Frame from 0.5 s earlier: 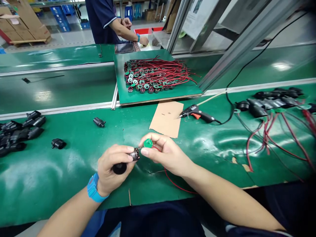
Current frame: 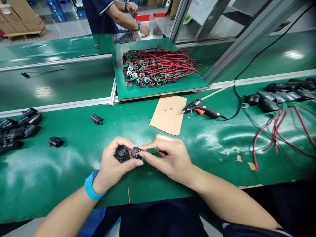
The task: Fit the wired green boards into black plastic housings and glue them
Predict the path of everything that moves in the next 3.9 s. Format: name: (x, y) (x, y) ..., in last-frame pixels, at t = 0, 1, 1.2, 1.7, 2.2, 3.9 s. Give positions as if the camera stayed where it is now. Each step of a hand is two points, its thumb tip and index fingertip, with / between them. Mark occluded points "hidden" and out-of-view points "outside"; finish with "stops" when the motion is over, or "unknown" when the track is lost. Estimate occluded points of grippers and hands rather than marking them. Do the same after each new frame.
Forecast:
black plastic housing: (121, 153) (132, 159) (132, 160) (135, 156) (132, 154) hidden
green board with coil and red wire: (143, 152) (147, 157) (146, 157) (145, 154) (148, 147) hidden
left hand: (142, 160)/(132, 150) (150, 172)/(140, 156) (150, 172)/(143, 156) (145, 159)/(146, 148) (141, 158)/(143, 147) (102, 126)/(99, 116)
right hand: (140, 153)/(139, 150) (144, 157)/(142, 155) (144, 159)/(140, 151) (144, 151)/(137, 141) (139, 156)/(136, 142) (251, 108)/(247, 118)

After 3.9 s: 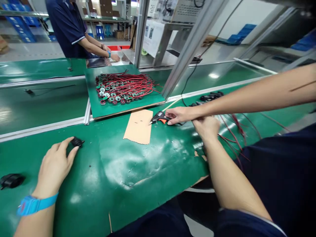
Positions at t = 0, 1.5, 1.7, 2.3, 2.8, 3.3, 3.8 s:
black plastic housing: (76, 142) (89, 180) (93, 183) (99, 173) (102, 176) stops
green board with coil and red wire: hidden (109, 156) (117, 159) (119, 167) (117, 170) (115, 175) (115, 175)
left hand: (75, 148)/(72, 138) (94, 163)/(107, 161) (100, 167)/(111, 165) (113, 177)/(117, 164) (115, 180)/(116, 166) (116, 183)/(113, 175) (118, 180)/(112, 177)
right hand: (190, 115)/(190, 122) (113, 156)/(100, 149) (118, 162)/(109, 157) (115, 166)/(115, 164) (113, 171)/(109, 169) (113, 174)/(113, 170) (114, 173)/(115, 171)

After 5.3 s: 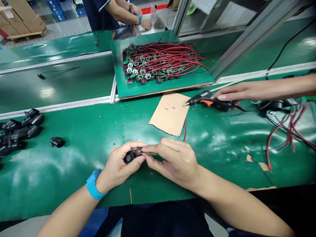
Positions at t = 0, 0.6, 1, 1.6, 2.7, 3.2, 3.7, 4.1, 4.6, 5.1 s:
black plastic housing: (129, 157) (134, 159) (135, 158) (141, 149) (151, 161) (267, 122) (263, 118) (259, 114) stops
green board with coil and red wire: (145, 152) (152, 152) (150, 155) (146, 145) (158, 166) (288, 127) (266, 121) (247, 117) stops
black plastic housing: (57, 142) (57, 142) (57, 142) (57, 142) (57, 142) (57, 142) (70, 137) (79, 134) (109, 137) (112, 149)
green board with coil and red wire: hidden hidden hidden hidden hidden hidden hidden (161, 78) (135, 109) (137, 144)
left hand: (144, 158)/(145, 144) (154, 175)/(140, 139) (151, 171)/(145, 157) (147, 157)/(147, 146) (148, 169)/(144, 150) (145, 162)/(142, 148) (67, 131)/(56, 127) (79, 136)/(82, 131) (114, 128)/(117, 129) (129, 153)/(128, 140)
right hand: (147, 150)/(145, 153) (147, 157)/(145, 157) (148, 158)/(144, 155) (150, 152)/(142, 141) (155, 170)/(153, 158) (275, 121)/(290, 123) (216, 105)/(222, 98) (168, 84)/(161, 77) (133, 115)/(128, 108) (136, 155)/(134, 144)

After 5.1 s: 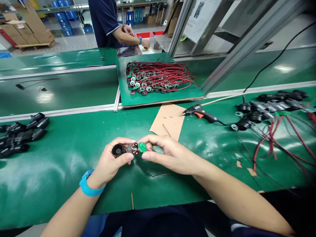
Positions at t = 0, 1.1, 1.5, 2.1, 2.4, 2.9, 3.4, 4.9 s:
black plastic housing: (119, 151) (131, 154) (132, 153) (137, 153) (145, 157) (145, 162) (142, 153) (117, 129)
green board with coil and red wire: (142, 147) (148, 160) (151, 156) (165, 145) (161, 156) (154, 153) (150, 150) (126, 129)
black plastic housing: hidden (98, 140) (98, 140) (98, 140) (98, 140) (98, 140) (98, 140) (106, 137)
left hand: (134, 154)/(134, 143) (147, 165)/(139, 152) (144, 165)/(139, 149) (144, 161)/(141, 150) (148, 166)/(151, 155) (152, 173)/(152, 160) (144, 159)/(147, 149) (104, 141)/(101, 138)
right hand: (142, 156)/(139, 147) (145, 159)/(145, 158) (148, 153)/(149, 154) (159, 147)/(157, 144) (157, 155)/(155, 153) (154, 152)/(146, 150) (150, 154)/(142, 146) (147, 94)/(146, 92)

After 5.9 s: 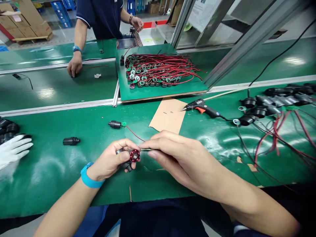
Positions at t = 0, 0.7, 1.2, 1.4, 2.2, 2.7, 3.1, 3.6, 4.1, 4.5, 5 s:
black plastic housing: (124, 161) (129, 153) (132, 153) (139, 156) (141, 156) (142, 154) (144, 155) (138, 153) (114, 130) stops
green board with coil and red wire: (145, 150) (146, 153) (157, 141) (155, 145) (148, 146) (149, 147) (149, 150) (147, 144) (123, 127) stops
black plastic housing: (71, 141) (71, 141) (71, 141) (71, 141) (71, 141) (71, 141) (71, 141) (71, 141) (82, 137) (90, 134) (95, 129)
left hand: (130, 154)/(136, 152) (144, 157)/(145, 147) (142, 161)/(133, 147) (146, 167)/(141, 154) (146, 165)/(145, 150) (144, 161)/(146, 150) (142, 160)/(148, 152) (138, 161)/(142, 145) (96, 130)/(96, 124) (88, 137)/(86, 135) (101, 124)/(99, 122)
right hand: (150, 155)/(136, 149) (143, 153)/(142, 152) (153, 141)/(152, 140) (151, 147)/(150, 146) (151, 150)/(143, 147) (143, 157)/(138, 142) (144, 159)/(142, 147) (153, 151)/(146, 138) (144, 147)/(137, 142) (151, 98)/(149, 96) (129, 93)/(129, 92)

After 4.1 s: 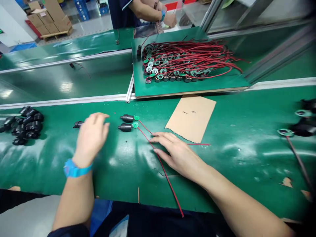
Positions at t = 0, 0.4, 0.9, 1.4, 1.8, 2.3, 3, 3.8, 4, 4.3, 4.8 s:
black plastic housing: (96, 130) (101, 129) (107, 126) (130, 148) (138, 156) (141, 158) (147, 164) (149, 155) (151, 156) (152, 157) (123, 133)
green board with coil and red wire: hidden (150, 78) (146, 82) (148, 143) (166, 155) (161, 156) (165, 157) (161, 147) (162, 150) (160, 152) (133, 131)
left hand: (108, 126)/(108, 120) (100, 132)/(98, 130) (112, 121)/(111, 119) (140, 154)/(142, 144) (150, 162)/(150, 157) (159, 166)/(152, 150) (165, 180)/(153, 162) (156, 162)/(160, 151) (155, 162)/(161, 152) (151, 162)/(154, 151) (99, 122)/(92, 117)
right hand: (156, 149)/(150, 143) (169, 95)/(167, 92) (144, 88)/(144, 87) (150, 155)/(142, 133) (159, 163)/(156, 145) (159, 155)/(159, 155) (156, 161)/(159, 163) (157, 156)/(152, 142) (154, 161)/(153, 145) (151, 159)/(152, 147) (151, 153)/(148, 140)

